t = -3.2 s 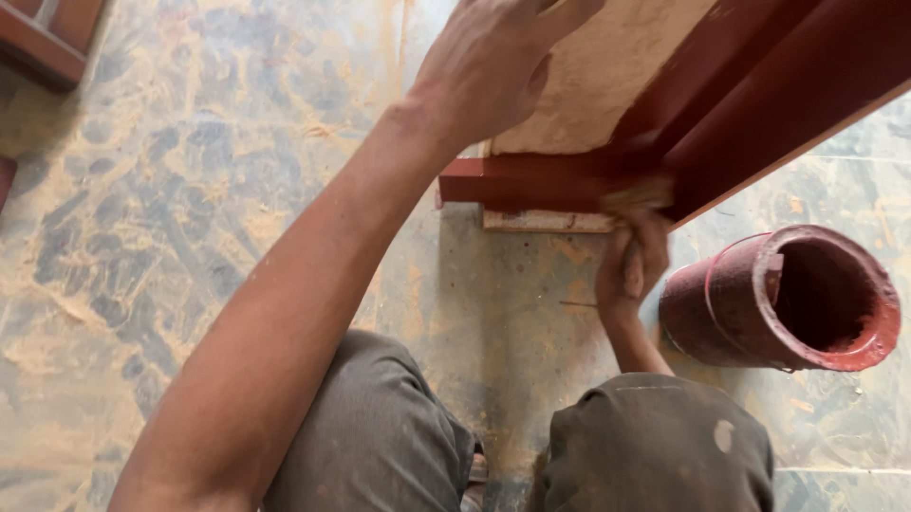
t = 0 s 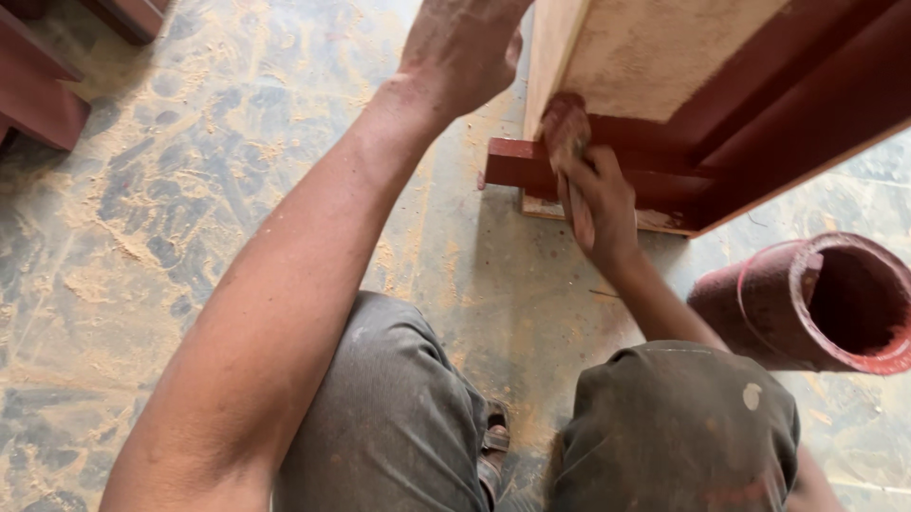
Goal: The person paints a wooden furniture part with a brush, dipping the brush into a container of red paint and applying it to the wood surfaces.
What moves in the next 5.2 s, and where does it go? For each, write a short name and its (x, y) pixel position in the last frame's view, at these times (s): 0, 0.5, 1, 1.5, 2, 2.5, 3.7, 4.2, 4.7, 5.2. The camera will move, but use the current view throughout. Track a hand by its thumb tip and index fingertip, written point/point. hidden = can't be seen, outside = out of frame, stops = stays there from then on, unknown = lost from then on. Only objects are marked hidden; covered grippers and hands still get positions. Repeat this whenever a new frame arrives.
wooden-handled paintbrush: (572, 164) (553, 176) (582, 143) (546, 176) (558, 131) (687, 6) (592, 51) (623, 15) outside outside
right hand: (558, 176)/(557, 161) (551, 218)/(542, 183) (570, 162)/(566, 150) (545, 203)/(537, 187) (552, 170)/(546, 151) (650, 2)/outside (582, 74)/(578, 72) (605, 15)/outside outside outside

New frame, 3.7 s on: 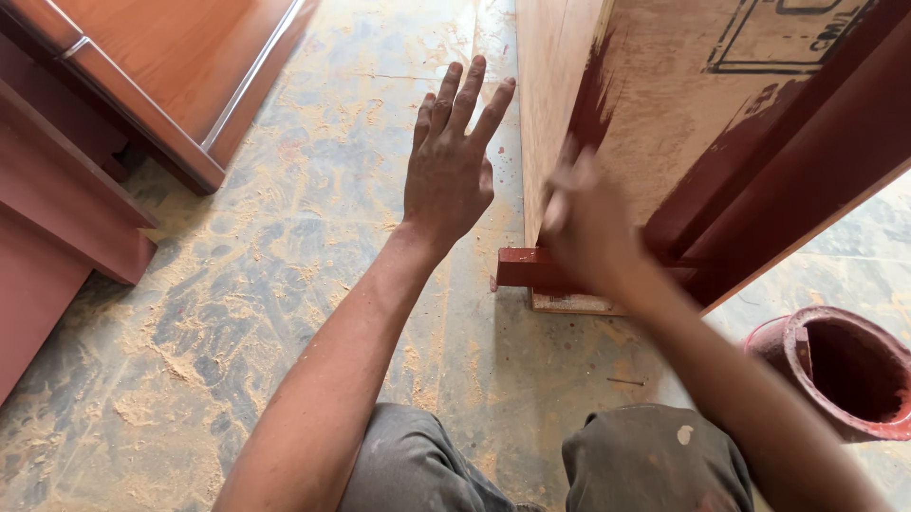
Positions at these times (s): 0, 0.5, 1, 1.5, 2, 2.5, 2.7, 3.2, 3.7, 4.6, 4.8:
wooden-handled paintbrush: (562, 185) (577, 168) (614, 60) (644, 47) outside outside (589, 110) outside outside (876, 30) (760, 133)
left hand: (467, 155)/(509, 81) (487, 150)/(512, 71) (494, 141)/(514, 67) (497, 149)/(520, 72) (492, 155)/(525, 78) (492, 154)/(528, 79) (492, 155)/(532, 79) (495, 158)/(527, 89) (524, 163)/(567, 94) (570, 149)/(613, 108) (570, 156)/(626, 118)
right hand: (557, 201)/(554, 199) (565, 168)/(565, 147) (599, 79)/(603, 70) (610, 52)/(611, 43) (607, 17)/(605, 7) (619, 21)/(609, 12) (577, 118)/(573, 110) outside outside (850, 4)/(858, 11) (728, 161)/(733, 169)

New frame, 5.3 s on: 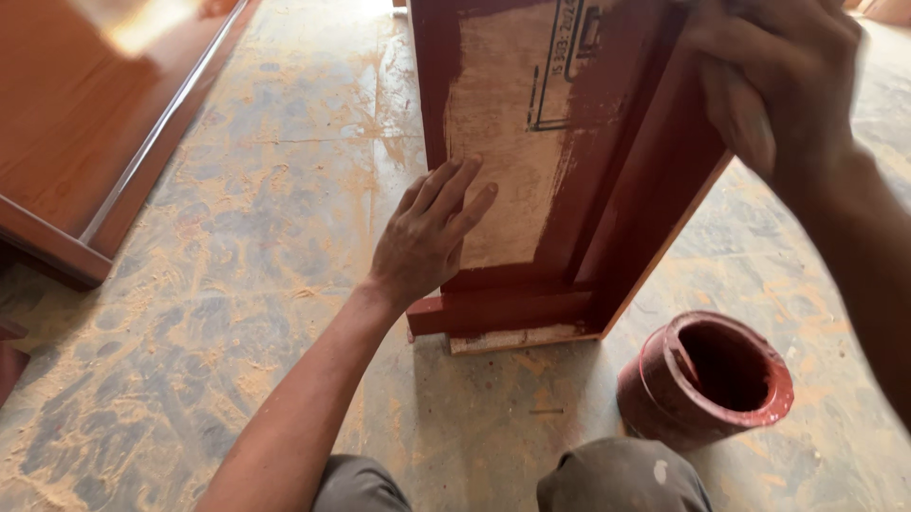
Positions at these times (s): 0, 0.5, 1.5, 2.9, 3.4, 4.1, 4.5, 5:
wooden-handled paintbrush: (719, 64) (592, 267) (785, 343) (652, 253) (567, 235) (798, 307) (757, 366) (878, 395)
left hand: (458, 218)/(496, 183) (452, 214)/(481, 180) (452, 247)/(504, 217) (423, 208)/(449, 161) (398, 216)/(424, 167) (462, 251)/(509, 234) (474, 260)/(514, 242) (455, 225)/(486, 202)
right hand: (705, 46)/(690, 41) (587, 272)/(565, 263) (777, 340)/(775, 335) (658, 268)/(644, 263) (534, 250)/(521, 237) (786, 286)/(786, 284) (747, 373)/(748, 367) outside/(907, 391)

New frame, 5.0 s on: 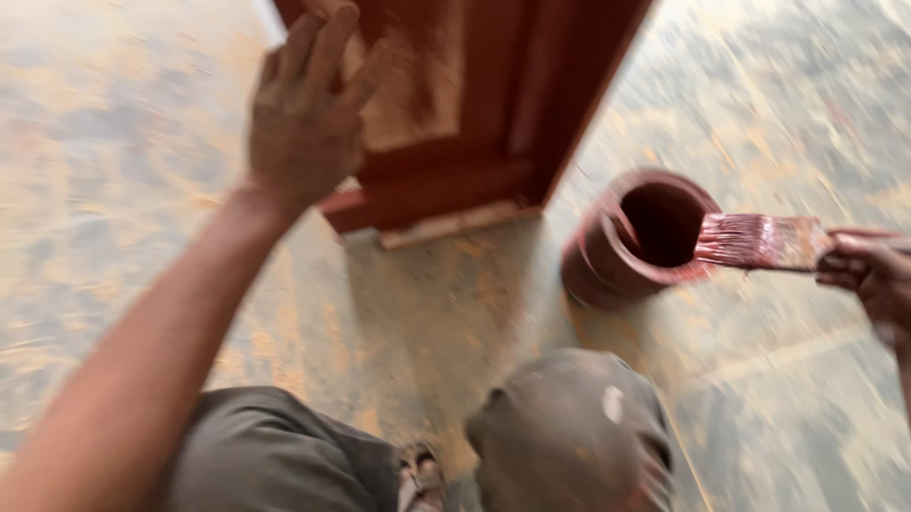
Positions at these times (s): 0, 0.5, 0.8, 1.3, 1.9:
wooden-handled paintbrush: (797, 245) outside (482, 173) (503, 89) outside
left hand: (345, 95)/(376, 58) (287, 93)/(302, 12) (273, 80)/outside (284, 78)/outside (261, 62)/outside
right hand: (839, 243)/(824, 238) outside (475, 161)/(458, 147) (500, 106)/(485, 94) outside

